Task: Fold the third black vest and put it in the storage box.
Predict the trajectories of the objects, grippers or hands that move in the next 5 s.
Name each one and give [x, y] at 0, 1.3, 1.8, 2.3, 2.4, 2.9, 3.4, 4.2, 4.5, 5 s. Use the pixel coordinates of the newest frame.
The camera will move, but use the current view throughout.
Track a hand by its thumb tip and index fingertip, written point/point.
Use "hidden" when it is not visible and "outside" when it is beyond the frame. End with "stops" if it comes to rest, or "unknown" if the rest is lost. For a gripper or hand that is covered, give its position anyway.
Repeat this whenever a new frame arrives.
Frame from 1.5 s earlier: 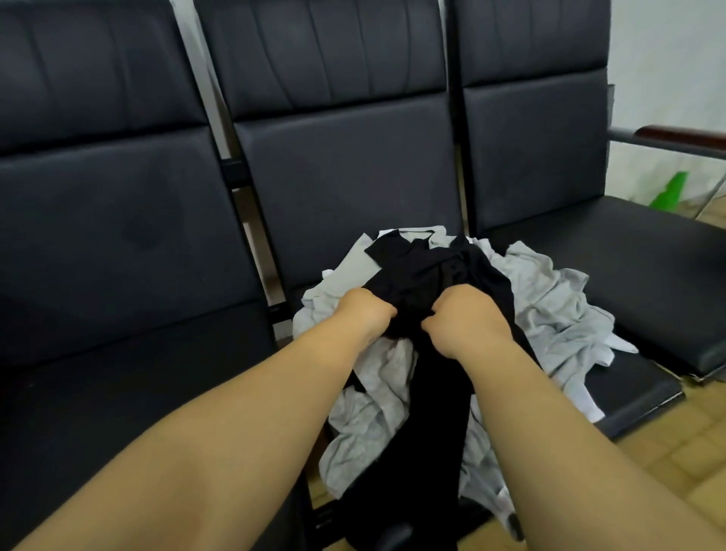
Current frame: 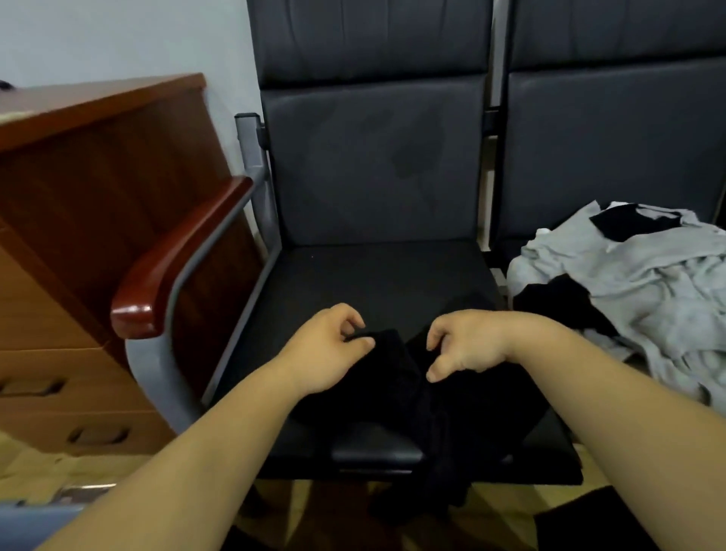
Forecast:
black vest: [425, 398] [398, 339] [401, 342] [401, 332] [403, 333] [419, 326] [403, 324] [398, 328] [405, 349] [399, 329]
left hand: [373, 340]/[364, 328] [319, 291]/[318, 285] [406, 377]/[385, 367] [392, 291]/[399, 277] [392, 284]/[394, 259] [411, 353]/[413, 343] [333, 285]/[329, 283] [307, 266]/[303, 270] [379, 364]/[378, 329] [349, 270]/[342, 268]
right hand: [425, 381]/[427, 354] [435, 303]/[440, 305] [430, 339]/[424, 321] [411, 337]/[393, 283] [410, 326]/[413, 310] [425, 271]/[439, 272] [448, 255]/[444, 251] [449, 255]/[426, 241] [440, 388]/[406, 336] [418, 308]/[419, 293]

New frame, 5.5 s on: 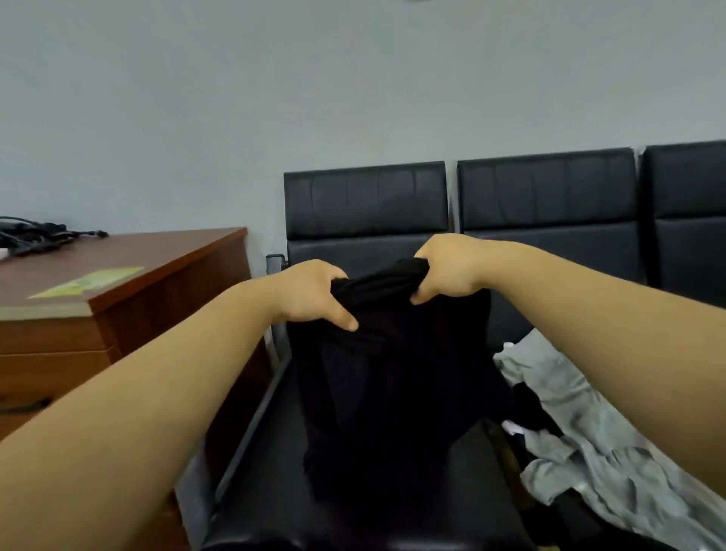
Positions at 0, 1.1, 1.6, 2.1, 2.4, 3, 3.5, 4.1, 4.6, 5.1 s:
black vest: [391, 375] [371, 333] [368, 350] [350, 357] [362, 320] [355, 333] [349, 297] [360, 320] [368, 291] [366, 315]
left hand: [356, 325]/[353, 308] [309, 243]/[319, 230] [317, 269]/[321, 259] [314, 261]/[325, 252] [308, 273]/[319, 249] [306, 208]/[311, 219] [308, 187]/[312, 196] [302, 208]/[306, 222] [306, 207]/[313, 221] [301, 240]/[305, 244]
right hand: [408, 301]/[419, 291] [414, 248]/[409, 244] [413, 282]/[406, 267] [394, 268]/[396, 264] [385, 246]/[392, 240] [386, 205]/[391, 199] [404, 156]/[394, 162] [379, 218]/[378, 219] [373, 204]/[370, 206] [402, 214]/[408, 215]

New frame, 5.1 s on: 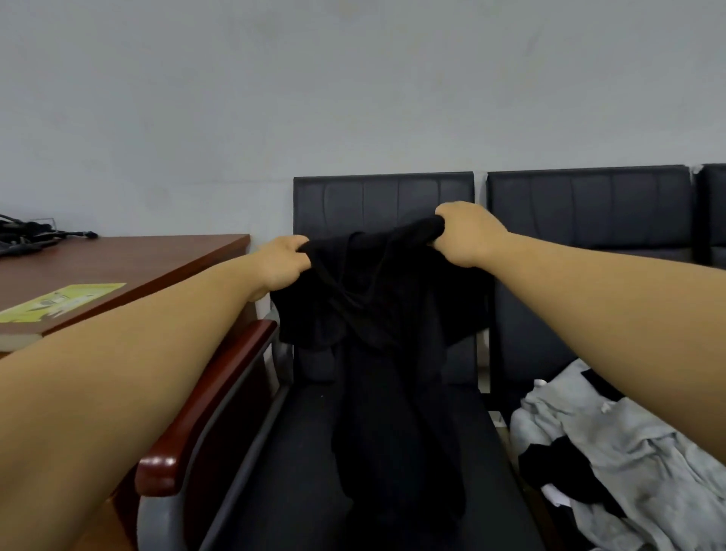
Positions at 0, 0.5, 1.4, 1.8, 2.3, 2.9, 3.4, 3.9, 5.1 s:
black vest: [388, 358] [384, 453] [406, 550] outside [400, 538] [370, 535] [380, 511] [381, 498] [393, 527]
left hand: [313, 262]/[317, 267] [326, 365]/[327, 369] outside outside outside [306, 442]/[296, 433] [313, 395]/[311, 397] [288, 374]/[290, 375] [328, 458]/[310, 430]
right hand: [436, 236]/[444, 238] [421, 377]/[431, 349] outside outside [414, 541]/[409, 516] [371, 453]/[375, 435] [393, 410]/[407, 393] [400, 405]/[416, 390] [399, 456]/[414, 429]

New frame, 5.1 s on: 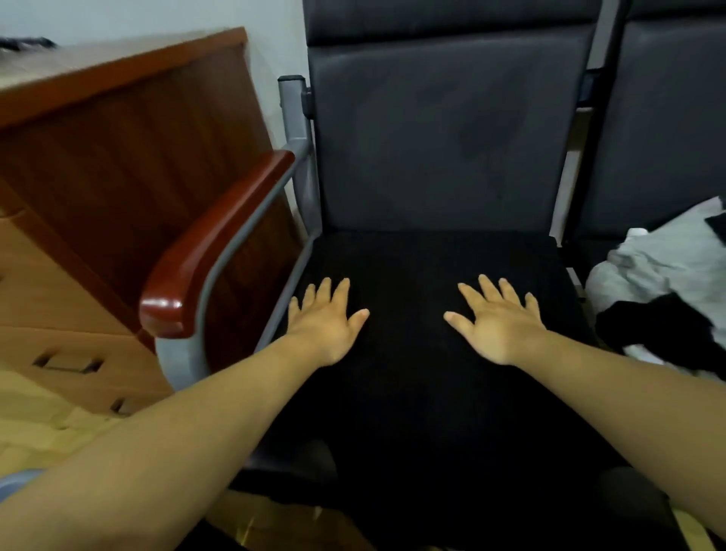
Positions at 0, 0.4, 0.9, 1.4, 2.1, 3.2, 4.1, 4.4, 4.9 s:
black vest: [437, 375] [448, 389] [436, 394] [438, 401] [447, 406] [451, 421] [440, 396] [436, 415] [456, 443]
left hand: [365, 307]/[343, 278] [309, 398]/[293, 405] [259, 391]/[264, 394] [341, 403]/[335, 374] [472, 493]/[458, 412] [448, 499]/[432, 507] [380, 534]/[323, 499] outside/[367, 534] [358, 485]/[389, 494]
right hand: [449, 309]/[467, 281] [389, 395]/[401, 345] [391, 407]/[403, 357] [469, 429]/[454, 386] [651, 512]/[628, 498] [639, 547]/[651, 541] outside/[477, 523] outside [553, 533]/[492, 534]

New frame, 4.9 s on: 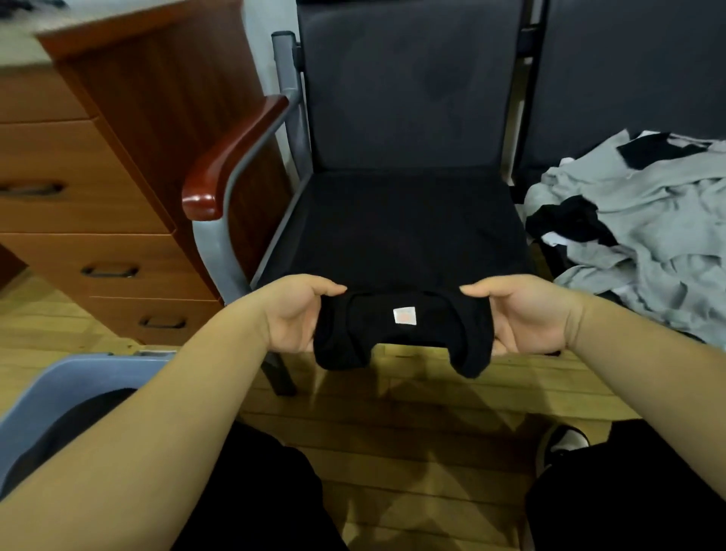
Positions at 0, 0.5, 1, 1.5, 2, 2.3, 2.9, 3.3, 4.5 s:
black vest: [408, 267] [412, 241] [413, 238] [407, 242] [409, 251] [411, 254] [410, 247] [404, 237] [404, 240]
left hand: [344, 293]/[366, 306] [344, 206]/[361, 216] [362, 212]/[366, 211] [345, 288]/[347, 281] [322, 301]/[320, 277] [345, 314]/[365, 290] [296, 259]/[313, 262] [305, 235]/[319, 240] [315, 255]/[336, 254]
right hand: [461, 295]/[429, 313] [469, 210]/[443, 212] [452, 223]/[450, 216] [470, 293]/[447, 288] [486, 320]/[476, 306] [508, 304]/[491, 300] [528, 264]/[513, 264] [501, 231]/[502, 238] [491, 250]/[488, 260]

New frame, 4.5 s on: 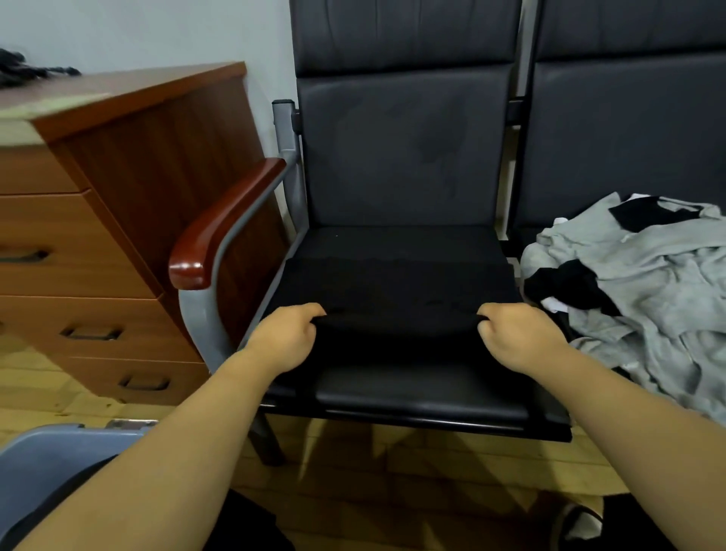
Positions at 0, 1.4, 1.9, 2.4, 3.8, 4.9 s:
black vest: [399, 307] [405, 308] [409, 307] [416, 329] [406, 325] [406, 321]
left hand: [306, 324]/[328, 322] [330, 291]/[306, 270] [389, 313]/[374, 285] [394, 310]/[378, 286] [410, 323]/[399, 338] [380, 261]/[366, 273]
right hand: [490, 321]/[487, 330] [478, 289]/[490, 276] [460, 312]/[459, 292] [443, 347]/[425, 348] [429, 367]/[429, 370] [427, 256]/[429, 280]

